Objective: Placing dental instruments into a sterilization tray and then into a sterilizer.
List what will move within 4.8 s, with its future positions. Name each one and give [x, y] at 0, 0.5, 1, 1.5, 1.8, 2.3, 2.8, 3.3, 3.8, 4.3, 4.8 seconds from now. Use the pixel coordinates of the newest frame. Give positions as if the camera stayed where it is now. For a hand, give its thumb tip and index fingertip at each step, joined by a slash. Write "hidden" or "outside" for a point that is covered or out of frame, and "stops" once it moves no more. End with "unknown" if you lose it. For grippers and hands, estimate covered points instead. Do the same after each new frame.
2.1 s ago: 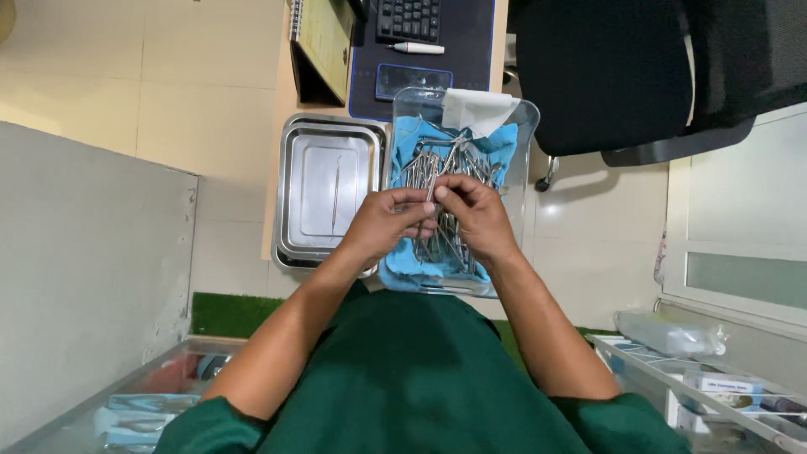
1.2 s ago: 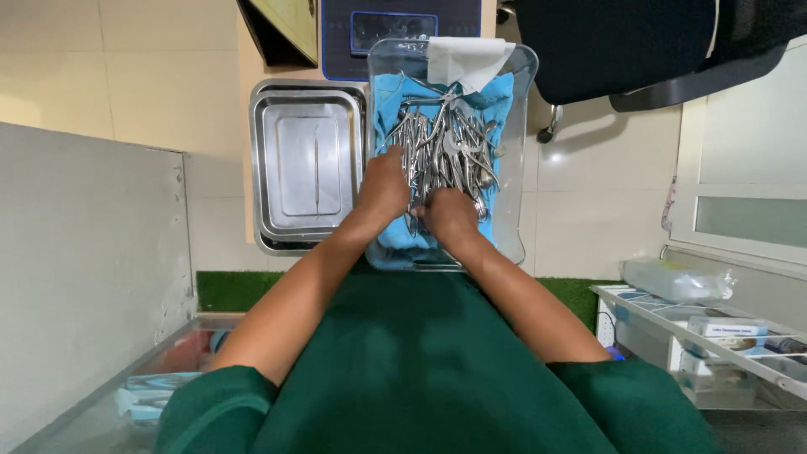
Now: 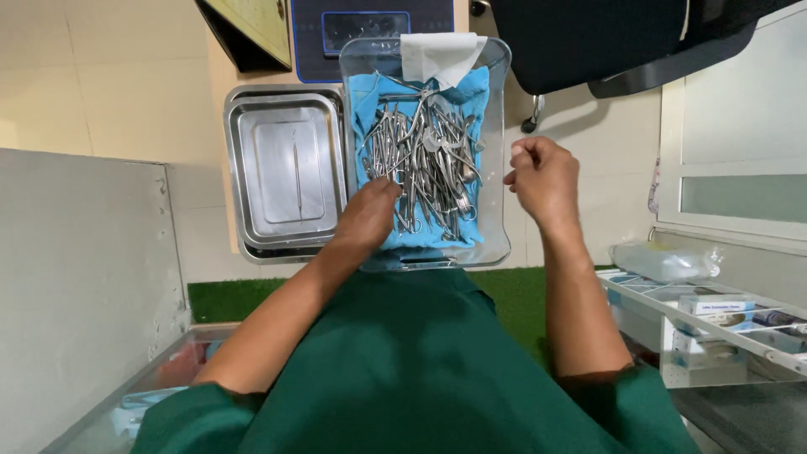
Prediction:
dental mouth mirror: hidden hidden [410, 160] [289, 173] [285, 175] stops
left hand: [385, 202]/[395, 194] [396, 206]/[400, 197] [402, 189]/[403, 169] [300, 191]/[290, 180] [291, 189]/[281, 179] [291, 183]/[281, 179] [396, 211]/[396, 202] [390, 198]/[388, 191] [390, 197]/[388, 188] [400, 214]/[394, 212] [413, 236]/[401, 238]
right hand: [513, 150]/[508, 147] [463, 128]/[463, 132] [415, 128]/[415, 140] [431, 163]/[425, 159] [441, 169]/[436, 166] [474, 155]/[470, 155] [430, 202]/[434, 200] [462, 169]/[465, 168] [433, 211]/[429, 207] [432, 213]/[430, 215] [426, 208]/[430, 209]

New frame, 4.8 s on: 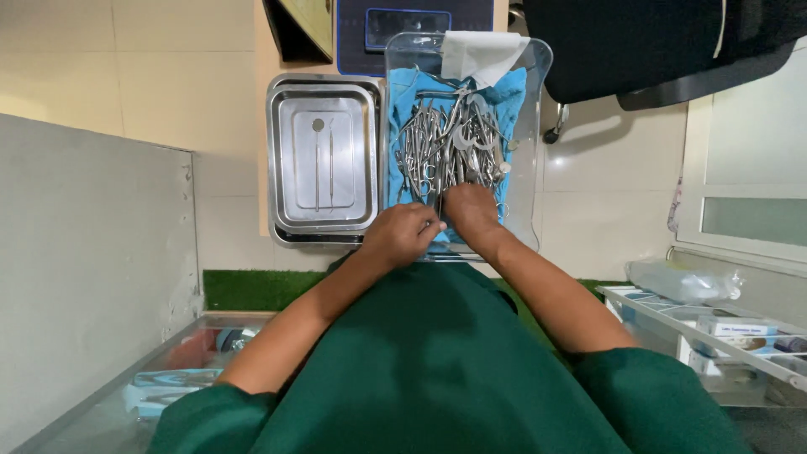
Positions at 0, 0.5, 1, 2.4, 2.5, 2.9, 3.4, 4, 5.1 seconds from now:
pile of steel dental instruments: [451, 151] [451, 151] [462, 147] [459, 144] [458, 142] [470, 142] [462, 150] [455, 144] [455, 153]
left hand: [443, 227]/[431, 229] [435, 228]/[427, 217] [421, 211]/[423, 198] [440, 174]/[442, 155] [439, 171]/[440, 154] [450, 162]/[439, 177] [450, 175]/[444, 155] [447, 193]/[444, 154] [430, 169]/[426, 156]
right hand: [452, 204]/[456, 206] [451, 204]/[451, 206] [468, 163]/[484, 145] [450, 180]/[463, 142] [446, 180]/[458, 142] [450, 193]/[450, 159] [492, 126]/[487, 98] [474, 164]/[483, 139] [461, 186]/[483, 149]

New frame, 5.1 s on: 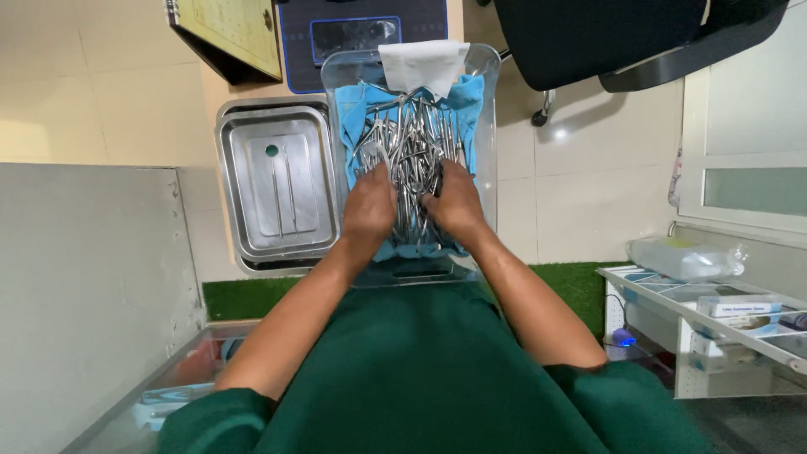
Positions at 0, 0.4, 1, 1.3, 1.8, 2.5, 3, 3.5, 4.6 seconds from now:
thin steel dental probe: hidden hidden [460, 160] [470, 173] [463, 194] [389, 189] [365, 199] [268, 202] [265, 192]
left hand: [390, 184]/[385, 171] [377, 174]/[369, 162] [401, 190]/[420, 170] [409, 195]/[421, 187] [453, 222]/[456, 210] [391, 207]/[395, 195] [365, 222]/[367, 206] [270, 213]/[265, 206] [290, 198]/[286, 189]
right hand: [424, 198]/[443, 159] [457, 175]/[457, 152] [474, 135]/[475, 117] [490, 140]/[490, 135] [483, 156]/[490, 146] [386, 175]/[381, 168] [364, 191]/[354, 181] [407, 193]/[397, 183] [464, 167]/[456, 164]

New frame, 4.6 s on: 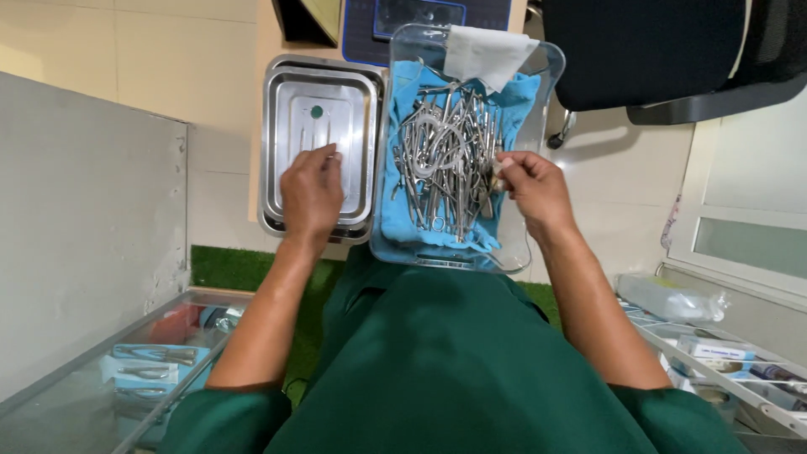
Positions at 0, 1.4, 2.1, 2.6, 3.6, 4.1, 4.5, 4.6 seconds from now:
steel dental tweezers: hidden [457, 222] [327, 147] [340, 148] stops
left hand: [335, 159]/[332, 150] [431, 238]/[436, 220] [325, 174]/[317, 154] [340, 169]/[329, 156] [267, 164]/[257, 163] [264, 161]/[256, 155] [258, 167]/[254, 161] [254, 169]/[249, 162]
right hand: [505, 162]/[496, 158] [466, 196]/[463, 207] [443, 182]/[436, 195] [443, 191]/[436, 202] [400, 196]/[395, 205] [407, 202]/[406, 209] [419, 212]/[415, 216] [419, 213]/[416, 218]

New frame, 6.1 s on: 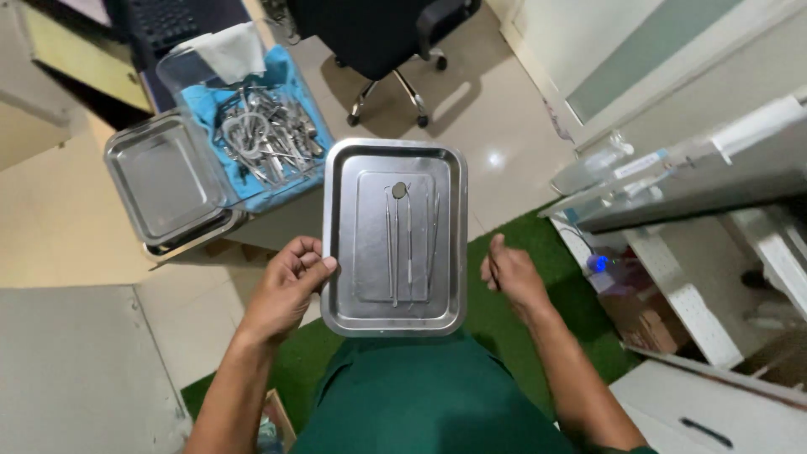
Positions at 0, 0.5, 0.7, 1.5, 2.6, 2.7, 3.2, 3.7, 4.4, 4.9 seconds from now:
stainless steel tray: [395, 237] [626, 368] [715, 399] outside outside outside outside outside outside outside
left hand: [332, 262]/[330, 255] [555, 387]/[549, 375] [653, 434]/[650, 404] [781, 254]/[771, 236] outside/[801, 164] outside/[800, 157] [802, 153]/[789, 146] [803, 142]/[791, 134] [792, 139]/[785, 129] outside/[794, 137]
right hand: [499, 238]/[489, 273] [659, 449]/[673, 411] outside/[759, 445] outside outside outside outside outside outside outside

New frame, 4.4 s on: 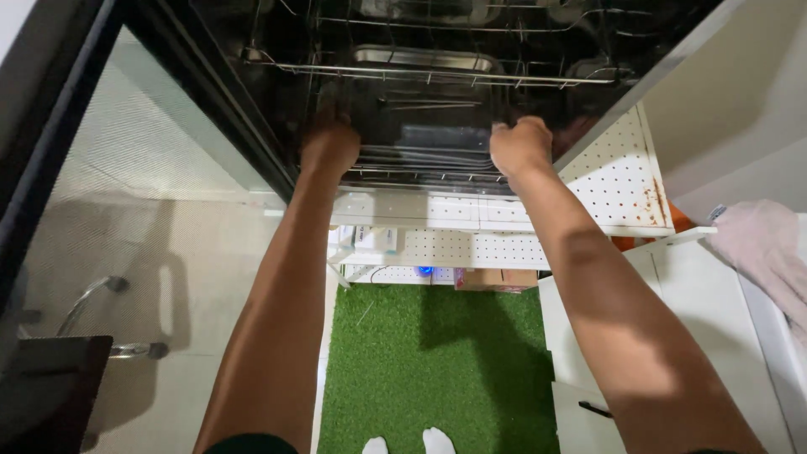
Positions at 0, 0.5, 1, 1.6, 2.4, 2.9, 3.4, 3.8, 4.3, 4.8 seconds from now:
stainless steel tray: [421, 107] [426, 115] [426, 125] [429, 119] [425, 120] [424, 120] [427, 123] [425, 122] [438, 146] [438, 146]
left hand: [347, 118]/[337, 112] [354, 120]/[341, 120] [352, 121]/[339, 100] [351, 111]/[342, 98] [348, 115]/[343, 106] [348, 116]/[340, 100] [349, 123]/[343, 104] [347, 116]/[342, 104] [422, 347]/[405, 314] outside
right hand: [497, 124]/[516, 126] [502, 126]/[510, 134] [506, 131]/[506, 132] [506, 125]/[510, 133] [502, 129]/[509, 128] [505, 130]/[508, 132] [507, 133]/[507, 135] [499, 131]/[503, 142] [475, 318]/[480, 285] outside

